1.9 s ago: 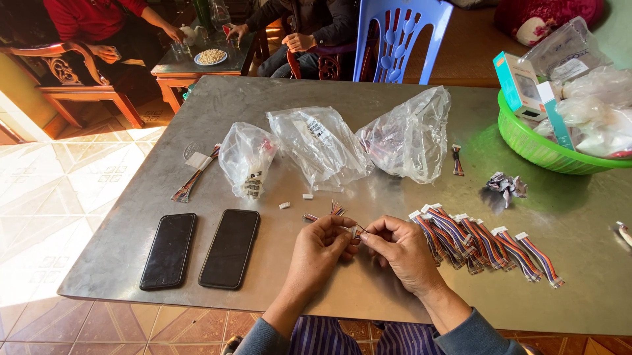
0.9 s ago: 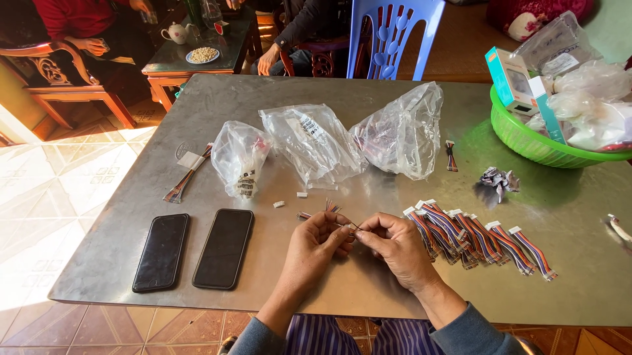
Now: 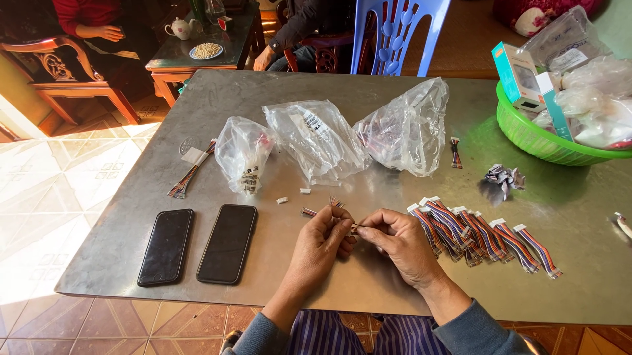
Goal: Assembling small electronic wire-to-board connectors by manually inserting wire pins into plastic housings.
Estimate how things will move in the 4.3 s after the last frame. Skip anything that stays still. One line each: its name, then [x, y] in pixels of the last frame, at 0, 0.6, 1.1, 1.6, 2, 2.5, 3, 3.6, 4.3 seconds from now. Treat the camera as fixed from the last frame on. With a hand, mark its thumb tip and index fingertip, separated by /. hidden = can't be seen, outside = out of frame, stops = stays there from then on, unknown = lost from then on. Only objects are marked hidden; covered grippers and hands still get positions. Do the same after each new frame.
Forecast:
left hand: [348, 221]/[351, 227] [350, 224]/[355, 226] [353, 226]/[357, 225] [355, 236]/[357, 224] [352, 234]/[357, 224] stops
right hand: [360, 229]/[358, 235] [362, 228]/[363, 228] [364, 228]/[366, 228] stops

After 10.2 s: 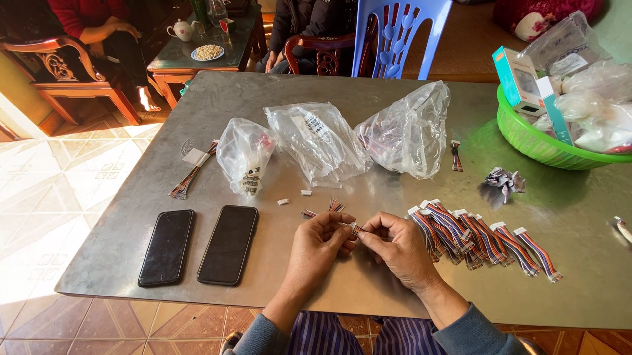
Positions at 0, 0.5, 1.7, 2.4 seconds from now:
multicolored wire harness with white connector: [357, 229] [357, 228] [355, 229] [381, 212]
left hand: [350, 227]/[355, 224] [349, 222]/[356, 215] [352, 225]/[353, 231] [319, 226]/[320, 208]
right hand: [360, 234]/[363, 242] [362, 231]/[365, 240] [356, 234]/[359, 244] [380, 217]/[383, 223]

